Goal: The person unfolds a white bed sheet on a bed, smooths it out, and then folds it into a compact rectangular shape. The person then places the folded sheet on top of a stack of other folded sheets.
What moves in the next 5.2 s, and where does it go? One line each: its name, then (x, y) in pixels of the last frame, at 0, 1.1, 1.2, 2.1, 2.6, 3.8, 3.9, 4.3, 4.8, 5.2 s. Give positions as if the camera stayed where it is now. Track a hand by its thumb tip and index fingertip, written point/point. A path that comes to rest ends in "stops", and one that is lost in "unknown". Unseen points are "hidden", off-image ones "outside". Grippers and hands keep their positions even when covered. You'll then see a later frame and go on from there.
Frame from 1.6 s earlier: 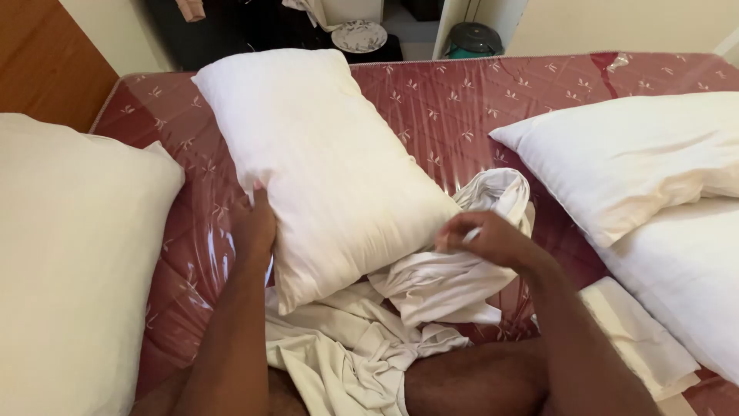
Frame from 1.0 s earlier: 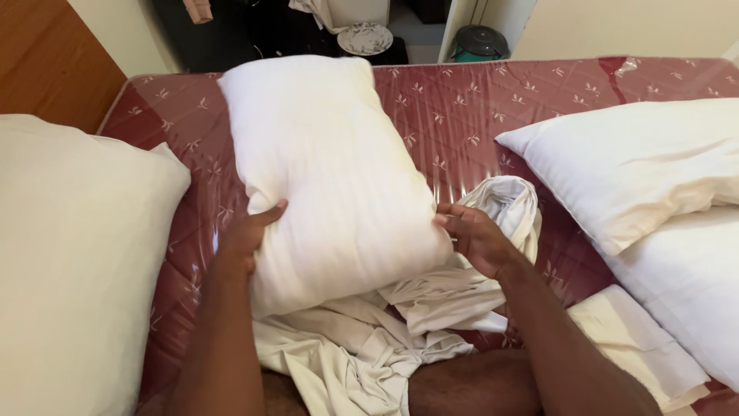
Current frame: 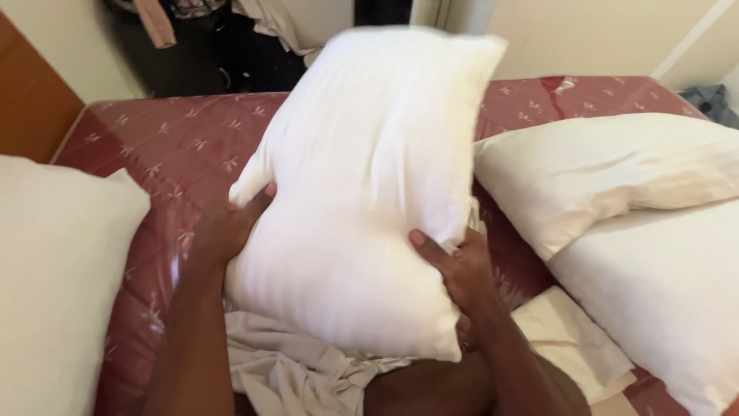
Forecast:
white pillow: (364, 191) outside outside (607, 192) stops
white pillowcase-like sheet: (476, 217) (476, 217) (476, 217) (412, 263) (403, 249) (396, 245) (391, 246) (391, 246) (390, 250) (386, 242)
left hand: (274, 190)/(264, 196) (637, 171)/(627, 140) (594, 179)/(583, 140) (342, 237)/(339, 250) (325, 237)/(340, 222) (336, 223)/(341, 216) (331, 219)/(335, 217) (368, 249)/(363, 236) (377, 246)/(377, 236) (359, 216)/(366, 216)
right hand: (414, 238)/(415, 231) (730, 262)/(738, 266) outside (465, 225)/(470, 223) (480, 208)/(471, 201) (473, 202)/(470, 210) (470, 201)/(467, 210) (452, 199)/(450, 207) (409, 214)/(411, 221) (425, 202)/(424, 208)

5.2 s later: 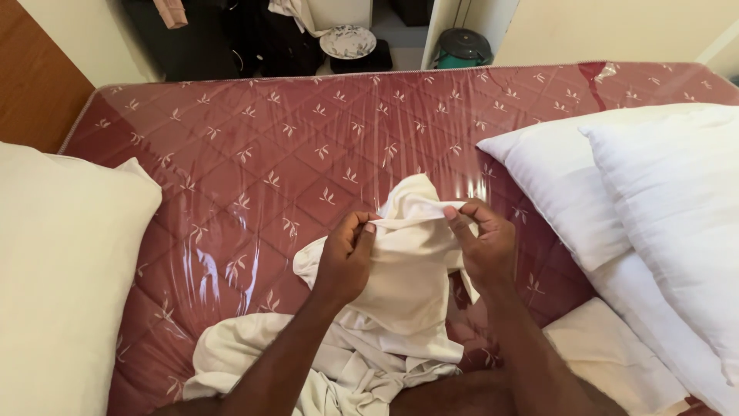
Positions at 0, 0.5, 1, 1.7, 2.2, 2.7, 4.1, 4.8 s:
white pillowcase-like sheet: (402, 260) (400, 270) (405, 269) (411, 268) (386, 252) (398, 56) (376, 201) (379, 201)
left hand: (372, 226)/(379, 224) (353, 225)/(359, 207) (350, 212)/(365, 221) (328, 267)/(321, 255) (287, 208)/(293, 238) outside (263, 264)/(258, 250) (290, 265)/(289, 246)
right hand: (446, 213)/(446, 218) (438, 223)/(444, 191) (478, 207)/(488, 184) (519, 206)/(517, 188) (486, 233)/(473, 229) outside (472, 264)/(484, 257) (480, 266)/(487, 253)

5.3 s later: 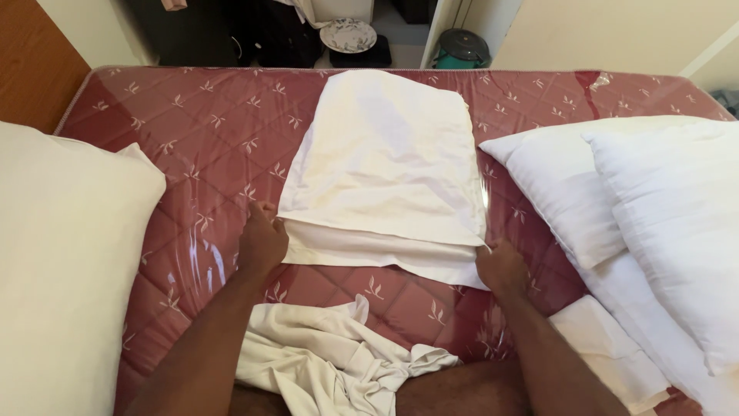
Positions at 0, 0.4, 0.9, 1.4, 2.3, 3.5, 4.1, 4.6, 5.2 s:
white pillowcase-like sheet: (385, 179) (384, 186) (385, 190) (392, 195) (396, 200) (387, 198) (386, 210) stops
left hand: (276, 218)/(266, 208) (283, 237)/(272, 223) (275, 240)/(271, 228) (281, 235)/(268, 235) (309, 242)/(300, 249) (277, 244)/(271, 229) (267, 258)/(254, 266) (273, 225)/(266, 232) (286, 193)/(266, 211)
right hand: (482, 246)/(493, 244) (482, 258)/(501, 252) (484, 261)/(505, 250) (497, 254)/(500, 266) (489, 264)/(495, 272) (490, 270)/(501, 274) (485, 281)/(496, 290) (490, 238)/(494, 249) (502, 210)/(495, 228)

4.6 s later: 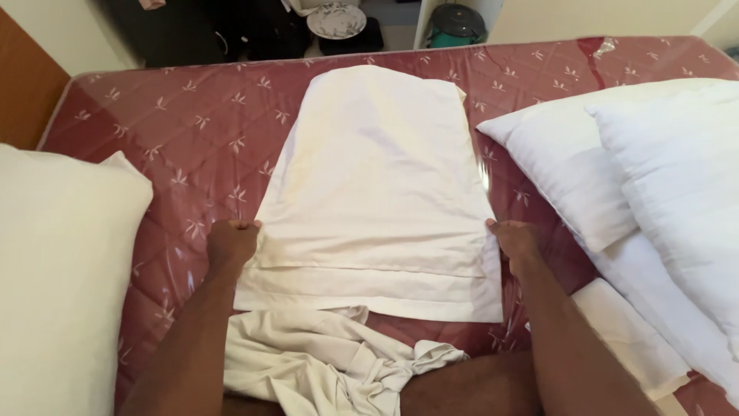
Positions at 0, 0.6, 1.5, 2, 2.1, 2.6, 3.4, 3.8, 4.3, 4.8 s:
white pillowcase-like sheet: (376, 196) (379, 194) (370, 184) (379, 174) (381, 173) (367, 183) (372, 179) stops
left hand: (261, 222)/(256, 229) (273, 187)/(254, 207) (270, 139)/(261, 148) (287, 118)/(272, 128) (283, 114)/(272, 124) (281, 136)/(284, 153) (301, 201)/(263, 169) (323, 227)/(300, 192) (345, 246)/(329, 203) (291, 241)/(268, 203)
right hand: (488, 220)/(492, 231) (498, 189)/(492, 208) (481, 153)/(480, 159) (475, 126)/(487, 143) (481, 118)/(488, 127) (484, 132)/(484, 156) (447, 199)/(476, 174) (420, 225)/(450, 191) (416, 230)/(436, 195) (452, 212)/(462, 192)

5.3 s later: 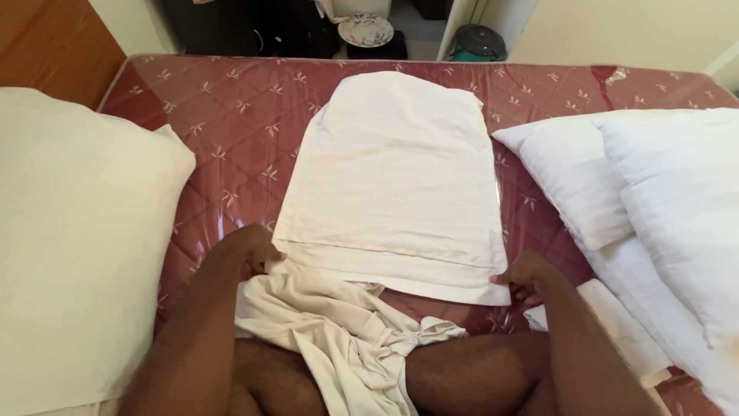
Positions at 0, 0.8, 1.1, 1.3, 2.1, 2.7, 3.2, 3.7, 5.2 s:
white pillowcase-like sheet: (393, 188) (395, 163) (397, 165) (396, 161) (395, 178) (392, 174) stops
left hand: (289, 244)/(272, 256) (277, 215)/(285, 206) (283, 210)/(275, 214) (283, 184)/(280, 186) (277, 211)/(272, 217) (282, 209)/(274, 210) (294, 198)/(278, 203) (281, 190)/(267, 183) (315, 199)/(301, 179)
right hand: (491, 278)/(509, 285) (502, 231)/(495, 229) (492, 225)/(501, 233) (498, 213)/(502, 223) (498, 235)/(495, 243) (496, 229)/(498, 232) (491, 226)/(495, 224) (489, 219)/(497, 211) (476, 202)/(483, 200)

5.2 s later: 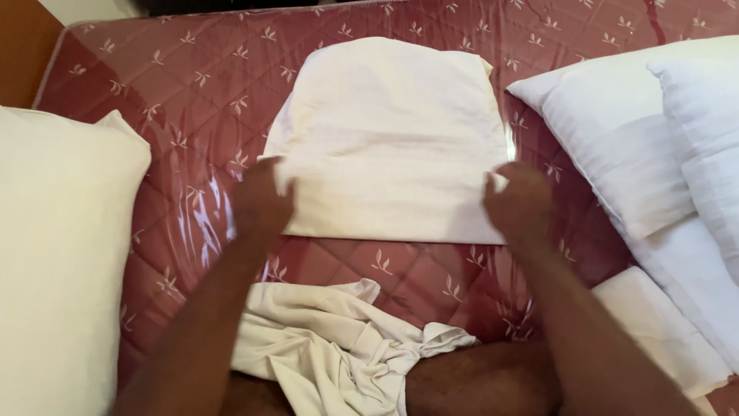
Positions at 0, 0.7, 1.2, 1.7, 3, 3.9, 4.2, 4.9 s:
white pillowcase-like sheet: (388, 144) (388, 144) (388, 144) (388, 144) (388, 144) (388, 144) (379, 168) (380, 186)
left hand: (296, 181)/(278, 159) (358, 207)/(340, 167) (360, 208)/(340, 166) (360, 207)/(339, 166) (325, 187)/(287, 151) (290, 204)/(255, 195) (264, 208)/(232, 202) (260, 200)/(226, 198)
right hand: (487, 174)/(496, 171) (376, 205)/(397, 166) (456, 195)/(488, 163) (411, 204)/(443, 173) (410, 204)/(441, 169) (415, 241)/(442, 194) (497, 208)/(519, 203) (494, 255)/(520, 260)

